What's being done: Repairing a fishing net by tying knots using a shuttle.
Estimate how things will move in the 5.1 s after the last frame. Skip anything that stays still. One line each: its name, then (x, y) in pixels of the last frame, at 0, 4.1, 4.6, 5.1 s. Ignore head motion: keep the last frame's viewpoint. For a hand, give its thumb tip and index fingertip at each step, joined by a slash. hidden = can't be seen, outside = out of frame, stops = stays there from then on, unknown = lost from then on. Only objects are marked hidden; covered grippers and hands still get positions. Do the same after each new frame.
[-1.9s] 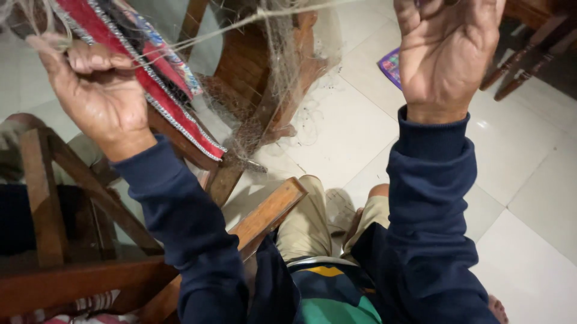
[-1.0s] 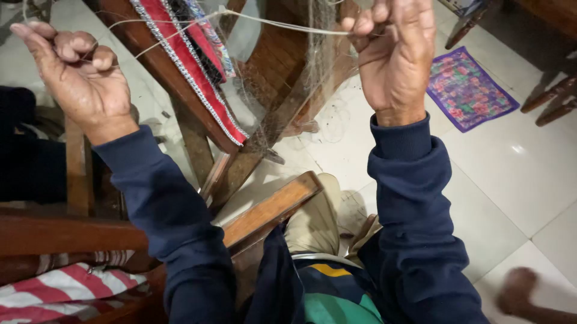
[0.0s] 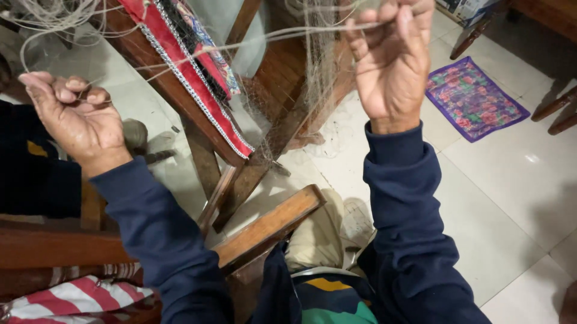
fishing net with knotted white cord: (206, 50) (394, 52) hidden hidden
left hand: (25, 82)/(45, 80) (280, 104)/(277, 86) (374, 197)/(373, 197) (431, 293)/(427, 294)
right hand: (404, 12)/(404, 10) (527, 67)/(505, 46) (422, 254)/(421, 248) outside

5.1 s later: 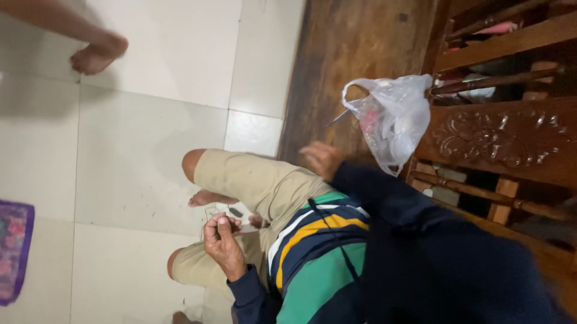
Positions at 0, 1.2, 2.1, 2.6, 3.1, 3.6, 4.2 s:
blue netting shuttle: (339, 117) (156, 152) outside outside outside outside outside
left hand: (220, 219)/(224, 217) (122, 231)/(95, 222) outside outside outside outside outside
right hand: (304, 154)/(299, 152) (176, 138)/(171, 125) outside outside outside outside outside

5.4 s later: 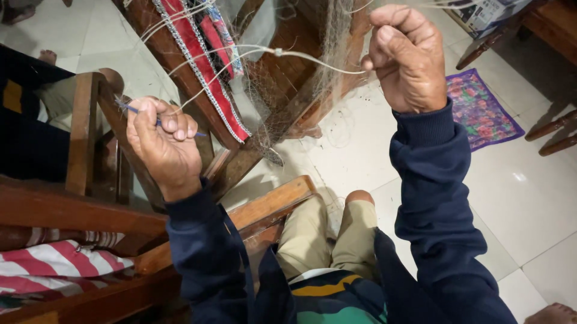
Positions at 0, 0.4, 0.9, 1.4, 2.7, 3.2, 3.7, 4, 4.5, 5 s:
blue netting shuttle: (160, 121) (160, 127) (152, 116) (133, 122) (127, 134) (138, 139) (133, 149) (140, 146) (132, 144) (107, 116)
fishing net with knotted white cord: (278, 52) (259, 41) (271, 51) (267, 51) (251, 67) (228, 61) (195, 63) (205, 57) (219, 74) (254, 83)
left hand: (147, 106)/(161, 113) (139, 111)/(154, 117) (113, 107)/(129, 103) (91, 113)/(106, 105) (92, 125)/(98, 114) (113, 124)/(124, 119) (105, 135)/(123, 133) (113, 130)/(129, 126) (101, 129)/(115, 122) (28, 145)/(57, 78)
right hand: (379, 30)/(374, 18) (413, 31)/(408, 33) (446, 23)/(444, 22) (435, 22)/(430, 16) (399, 33)/(387, 21) unknown

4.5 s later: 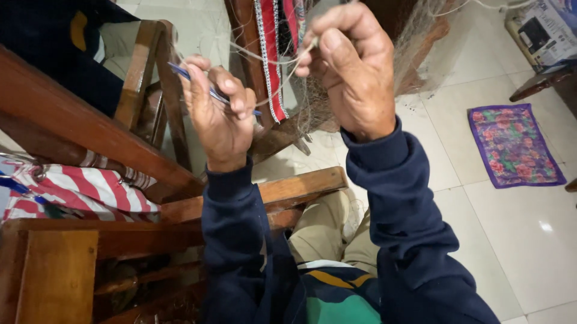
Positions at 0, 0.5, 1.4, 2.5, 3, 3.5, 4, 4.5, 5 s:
blue netting shuttle: (215, 92) (205, 59) (296, 84) (305, 95) (300, 93) (305, 91) (311, 92) (313, 96) (306, 91)
fishing net with knotted white cord: (312, 43) (350, 58) (362, 72) (373, 72) (369, 71) (374, 80) (380, 82) (384, 80) (375, 78)
left hand: (192, 71)/(206, 67) (133, 69)/(179, 11) (338, 68)/(339, 77) (347, 73)/(347, 77) (340, 72)/(342, 75) (346, 71)/(341, 92) (350, 74)/(344, 101) (354, 82)/(361, 80) (342, 76)/(351, 87)
right hand: (327, 36)/(318, 31) (364, 58)/(364, 51) (376, 74)/(383, 61) (447, 46)/(436, 55) (431, 78)/(431, 82) (437, 84)/(435, 81) (448, 76)/(444, 73) (454, 72)/(456, 71) (448, 70)/(475, 68)

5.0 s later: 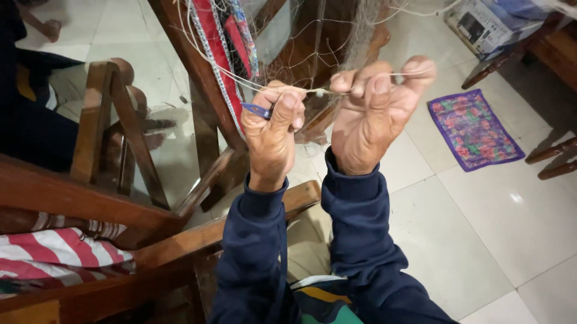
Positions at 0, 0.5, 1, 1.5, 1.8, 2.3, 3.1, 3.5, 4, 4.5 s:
blue netting shuttle: (260, 112) (242, 103) (244, 102) (249, 108) (233, 104) (205, 111) (192, 104) (208, 102) (193, 104) (199, 112)
fishing net with knotted white cord: (320, 92) (292, 83) (296, 72) (309, 85) (287, 79) (256, 92) (252, 81) (267, 84) (247, 74) (250, 89)
left hand: (290, 94)/(301, 102) (267, 86)/(275, 93) (269, 84)/(276, 96) (283, 89)/(287, 105) (263, 82)/(266, 96) (225, 86)/(225, 99) (216, 83)/(219, 98) (241, 85)/(246, 103) (214, 82)/(226, 90) (219, 95)/(229, 103)
right hand: (380, 76)/(404, 71) (352, 81)/(370, 67) (363, 77)/(366, 56) (380, 68)/(384, 69) (370, 78)/(372, 67) (357, 122)/(351, 99) (413, 80)/(382, 84) (463, 48)/(443, 67) (459, 63)/(453, 66) (466, 78)/(449, 80)

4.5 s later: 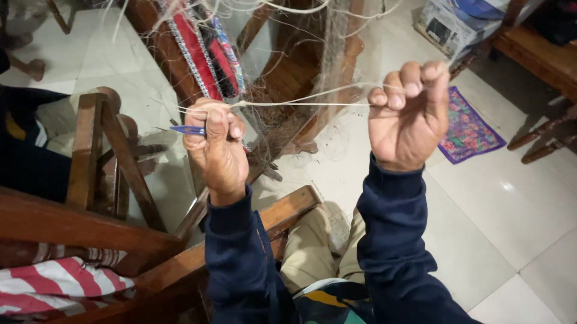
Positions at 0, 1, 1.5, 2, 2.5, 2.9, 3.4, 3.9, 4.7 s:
blue netting shuttle: (195, 131) (207, 125) (206, 129) (201, 130) (205, 125) (210, 122) (214, 115) (221, 114) (236, 101)
fishing net with knotted white cord: (243, 103) (244, 99) (245, 102) (233, 99) (239, 95) (244, 93) (240, 84) (245, 86) (266, 73)
left hand: (212, 112)/(223, 119) (218, 108)/(226, 112) (222, 113)/(229, 113) (214, 114)/(221, 118) (221, 109)/(227, 119) (225, 105)/(232, 113) (224, 98)/(231, 105) (226, 98)/(232, 106) (247, 86)/(252, 93)
right hand: (443, 74)/(428, 77) (390, 100)/(404, 80) (361, 87)/(356, 61) (383, 59)/(381, 63) (395, 67)/(388, 65) (377, 86)/(395, 67) (376, 79)/(384, 71) (373, 84)/(379, 75) (400, 76)/(409, 58)

